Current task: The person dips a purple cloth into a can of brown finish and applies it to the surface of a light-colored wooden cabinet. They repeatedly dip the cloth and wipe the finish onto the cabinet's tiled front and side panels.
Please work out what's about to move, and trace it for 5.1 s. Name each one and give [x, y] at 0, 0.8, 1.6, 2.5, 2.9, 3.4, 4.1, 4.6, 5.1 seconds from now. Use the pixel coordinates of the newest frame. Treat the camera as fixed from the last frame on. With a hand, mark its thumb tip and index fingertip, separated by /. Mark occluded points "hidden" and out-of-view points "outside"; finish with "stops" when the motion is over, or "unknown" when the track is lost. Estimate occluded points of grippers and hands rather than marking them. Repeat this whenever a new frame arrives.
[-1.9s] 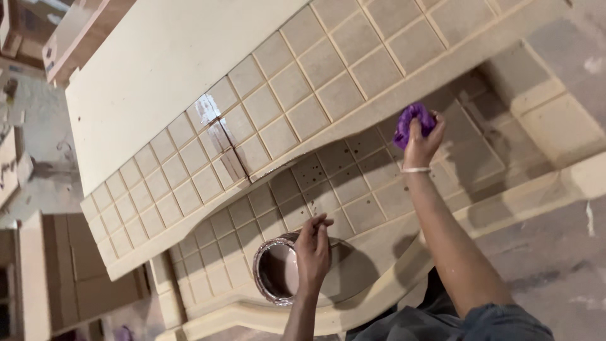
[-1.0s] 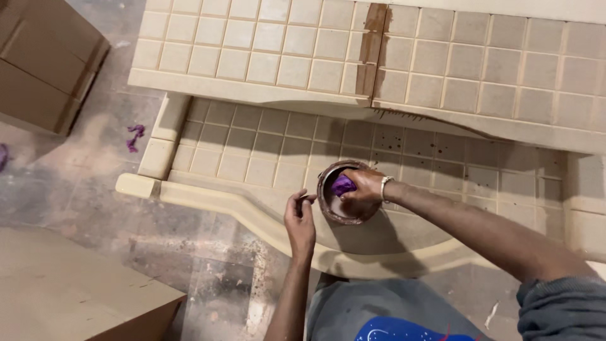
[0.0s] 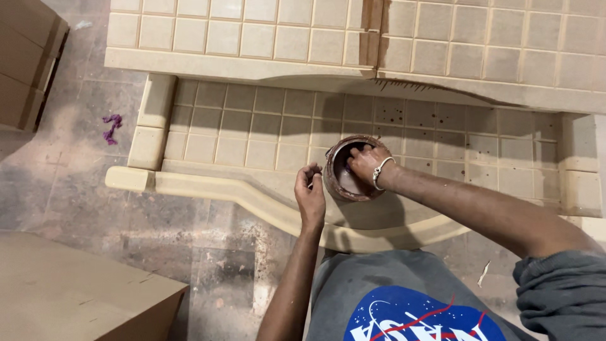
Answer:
purple cloth: [355, 164] [362, 167] [415, 167] [460, 124] [556, 123] outside outside [591, 131] [499, 142]
left hand: [316, 174]/[316, 165] [328, 173]/[326, 165] [407, 155]/[407, 144] [511, 146]/[512, 139] [513, 157]/[513, 151] [538, 162]/[539, 157] [556, 167]/[555, 164] [520, 169]/[518, 166] [429, 182]/[428, 179]
right hand: [355, 169]/[352, 162] [363, 172]/[356, 163] [428, 160]/[418, 149] [464, 122]/[473, 117] [553, 122]/[565, 124] outside outside [586, 131]/[599, 134] [490, 152]/[495, 149]

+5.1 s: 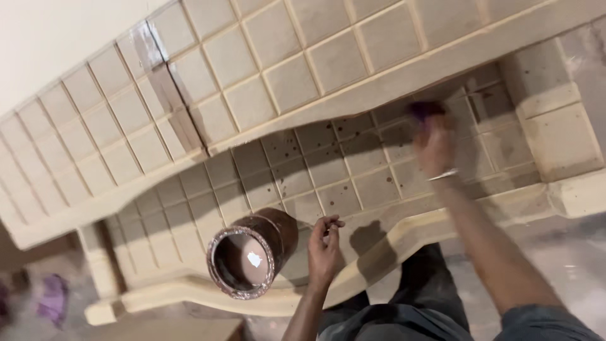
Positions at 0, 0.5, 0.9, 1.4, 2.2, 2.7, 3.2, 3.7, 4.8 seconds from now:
purple cloth: [425, 112] [274, 177] [436, 105] [316, 137] [342, 188] [415, 167] [306, 210] [245, 240] [337, 167]
open can of brown finish: [250, 255] [250, 255] [250, 255] [250, 255] [250, 255] [250, 255] [250, 255] [256, 244] [326, 179]
left hand: [335, 226]/[337, 218] [308, 237]/[310, 226] [333, 221]/[335, 212] [324, 228]/[324, 219] [339, 251]/[341, 242] [324, 273]/[325, 265] [297, 293]/[299, 283] [252, 259]/[244, 242] [318, 203]/[297, 183]
right hand: [419, 131]/[424, 123] [287, 188]/[266, 180] [418, 129]/[422, 122] [316, 147]/[305, 133] [345, 208]/[332, 188] [412, 188]/[403, 174] [312, 207]/[301, 195] [256, 244]/[251, 232] [345, 160]/[328, 155]

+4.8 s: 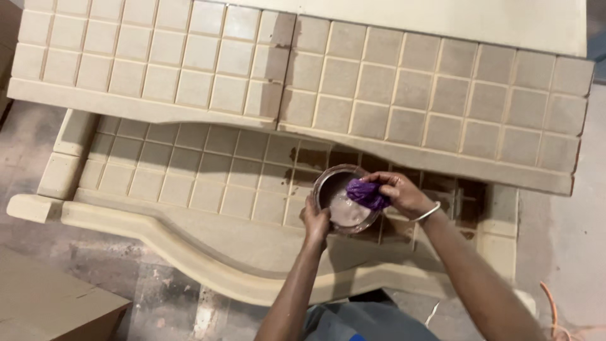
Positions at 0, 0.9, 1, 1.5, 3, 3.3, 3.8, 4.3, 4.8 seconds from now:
purple cloth: [366, 193] [333, 50] [335, 39] [342, 26] [326, 120] [353, 155] [351, 203] [378, 159] [368, 93]
left hand: [326, 214]/[316, 191] [277, 83]/[273, 70] [279, 74]/[273, 57] [291, 68]/[282, 49] [296, 74]/[296, 56] [297, 73]/[295, 55] [308, 81]/[301, 57] [304, 81]/[300, 61] [311, 90]/[309, 70]
right hand: [378, 191]/[364, 182] [332, 64]/[327, 50] [333, 50]/[328, 40] [344, 42]/[338, 31] [327, 130]/[317, 122] [356, 161]/[350, 143] [359, 202]/[350, 189] [387, 153]/[382, 143] [362, 100]/[365, 97]

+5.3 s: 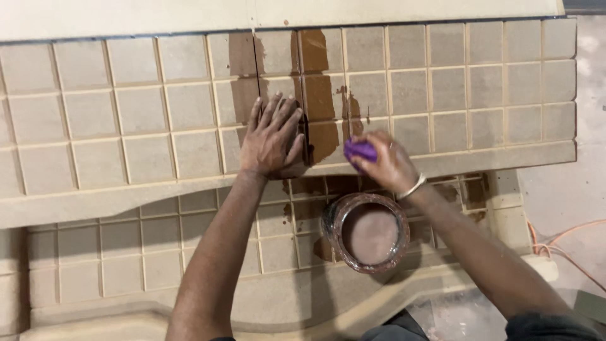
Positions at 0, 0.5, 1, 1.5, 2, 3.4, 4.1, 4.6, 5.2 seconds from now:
purple cloth: [360, 152] [345, 52] [347, 30] [386, 33] [397, 33] [402, 142] [396, 143] [368, 220] [414, 229]
left hand: [300, 136]/[297, 109] [298, 134]/[294, 104] [297, 134]/[291, 105] [297, 133]/[291, 101] [297, 133]/[290, 101] [297, 128]/[289, 100] [298, 128]/[290, 101] [297, 128]/[289, 100] [285, 108]/[261, 80]
right hand: [353, 151]/[355, 133] [343, 68]/[344, 50] [346, 38]/[351, 20] [394, 48]/[381, 27] [404, 56]/[387, 36] [413, 156]/[395, 135] [397, 142]/[400, 124] [379, 224]/[369, 212] [422, 224]/[406, 210]

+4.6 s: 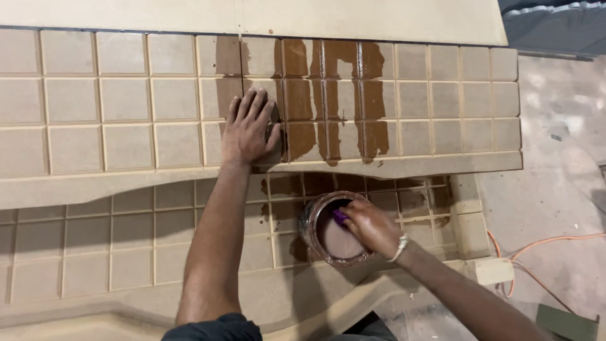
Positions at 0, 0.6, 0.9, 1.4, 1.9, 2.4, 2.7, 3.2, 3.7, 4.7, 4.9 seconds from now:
purple cloth: [341, 217] [384, 227] [400, 203] [406, 102] [400, 76] [392, 71] [412, 50] [438, 64] [443, 52] [436, 121] [431, 145]
left hand: [276, 126]/[269, 101] [265, 107]/[244, 80] [343, 108]/[333, 82] [370, 96]/[364, 70] [370, 105]/[364, 75] [371, 110]/[364, 79] [371, 108]/[363, 78] [369, 109]/[363, 81] stops
right hand: [351, 221]/[342, 210] [391, 221]/[377, 209] [408, 193]/[391, 185] [408, 109]/[404, 94] [398, 83]/[397, 72] [391, 75]/[393, 60] [413, 53]/[416, 34] [440, 72]/[431, 56] [452, 71]/[438, 49] [439, 115]/[431, 97] [429, 150]/[429, 133]

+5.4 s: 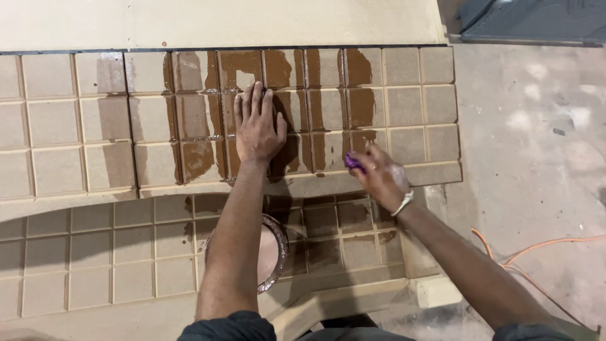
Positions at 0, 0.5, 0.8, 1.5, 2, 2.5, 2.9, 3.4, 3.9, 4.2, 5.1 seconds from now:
purple cloth: [354, 163] [262, 249] [280, 245] [312, 237] [394, 147] [399, 150] [396, 155] [386, 79] [386, 66] [382, 72] [420, 59]
left hand: [278, 116]/[267, 89] [252, 145]/[239, 120] [210, 184]/[199, 162] [286, 155]/[278, 134] [347, 141]/[339, 120] [350, 145]/[341, 121] stops
right hand: [355, 166]/[356, 148] [271, 251]/[260, 233] [254, 250]/[249, 241] [321, 226]/[307, 217] [396, 144]/[391, 129] [397, 158]/[393, 142] [399, 159]/[391, 149] [389, 82]/[389, 78] [393, 75]/[382, 62] [394, 77]/[382, 65] [416, 56]/[420, 49]

